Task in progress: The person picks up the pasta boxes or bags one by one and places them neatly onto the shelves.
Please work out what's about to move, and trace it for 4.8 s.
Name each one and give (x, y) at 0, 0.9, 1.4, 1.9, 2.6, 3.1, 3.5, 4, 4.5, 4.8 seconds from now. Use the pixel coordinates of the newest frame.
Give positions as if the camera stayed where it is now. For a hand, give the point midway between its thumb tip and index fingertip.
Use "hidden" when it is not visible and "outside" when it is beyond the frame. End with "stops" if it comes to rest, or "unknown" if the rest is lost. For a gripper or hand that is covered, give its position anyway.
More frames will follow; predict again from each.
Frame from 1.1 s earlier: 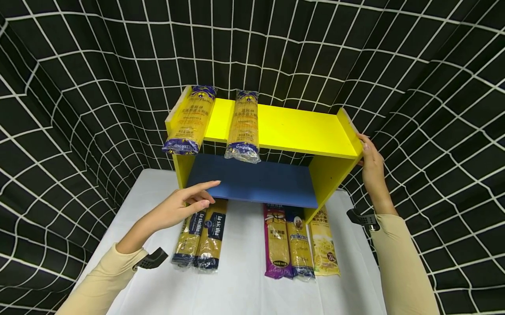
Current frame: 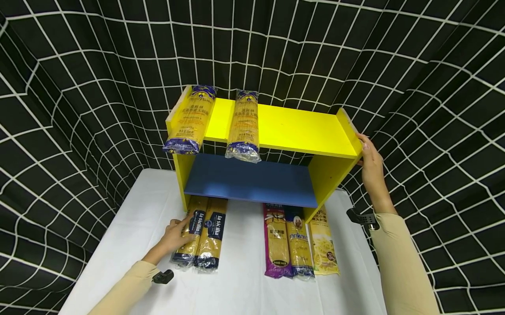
La Sicilia spaghetti bag with blue ends: (190, 232) (191, 231) (190, 231) (189, 231) (202, 235) (222, 238) (230, 239) (243, 237) (252, 232) (258, 225)
left hand: (198, 226) (197, 226) (196, 224) (194, 223) (207, 228) (226, 234) (236, 235) (246, 235) (254, 229) (260, 222)

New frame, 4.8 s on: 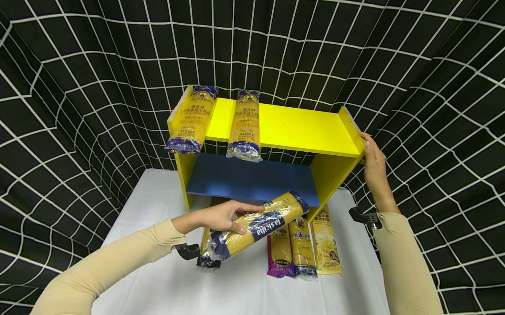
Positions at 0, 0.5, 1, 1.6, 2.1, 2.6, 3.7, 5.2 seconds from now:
La Sicilia spaghetti bag with blue ends: (259, 225) (270, 213) (283, 197) (297, 176) (306, 148) (308, 134) (301, 137) (301, 138)
left hand: (262, 221) (272, 206) (283, 188) (301, 165) (310, 137) (313, 122) (306, 129) (308, 156)

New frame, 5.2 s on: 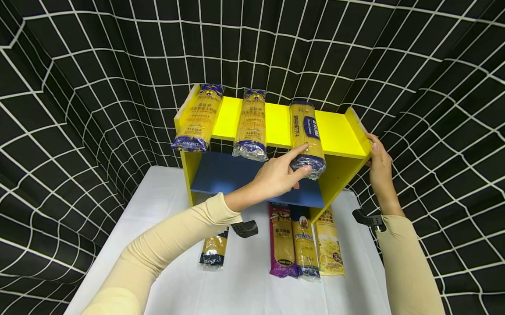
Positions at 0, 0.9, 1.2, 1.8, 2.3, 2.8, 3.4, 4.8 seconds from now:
left hand: (315, 156) (312, 150) (313, 148) (313, 152) (291, 185) (247, 228) (226, 227) (226, 224)

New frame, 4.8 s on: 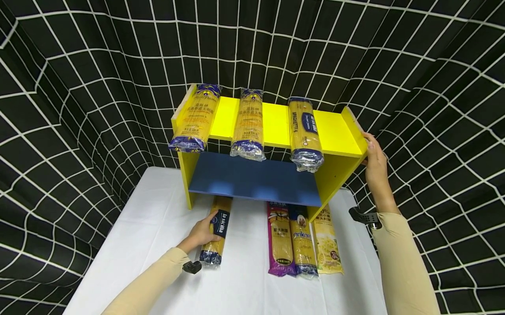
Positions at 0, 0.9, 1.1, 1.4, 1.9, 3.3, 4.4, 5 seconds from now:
La Sicilia spaghetti bag with dark navy ends: (216, 231) (220, 232) (219, 232) (219, 231) (220, 232) (275, 245) (317, 218) (336, 184)
left hand: (224, 224) (225, 227) (224, 230) (226, 231) (226, 230) (275, 250) (311, 215) (338, 179)

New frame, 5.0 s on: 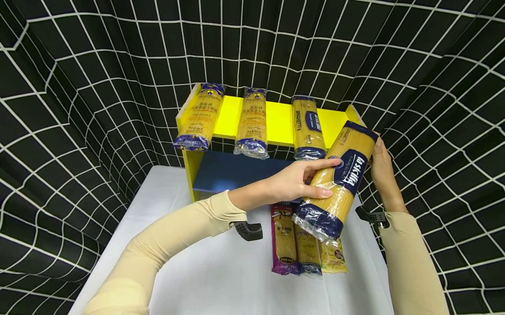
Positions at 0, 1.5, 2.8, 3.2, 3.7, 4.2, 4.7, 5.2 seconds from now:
La Sicilia spaghetti bag with dark navy ends: (338, 181) (353, 166) (353, 155) (352, 156) (352, 156) (353, 151) (355, 146) (354, 146)
left hand: (341, 177) (361, 162) (368, 163) (359, 171) (354, 168) (357, 162) (362, 159) (370, 166)

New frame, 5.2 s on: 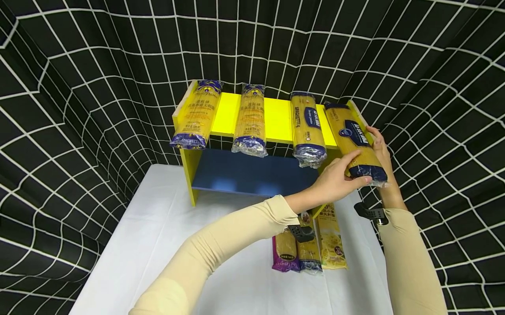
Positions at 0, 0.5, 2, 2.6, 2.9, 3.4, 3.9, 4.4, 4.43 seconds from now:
left hand: (369, 163) (370, 162) (367, 181) (303, 230) (289, 234) stops

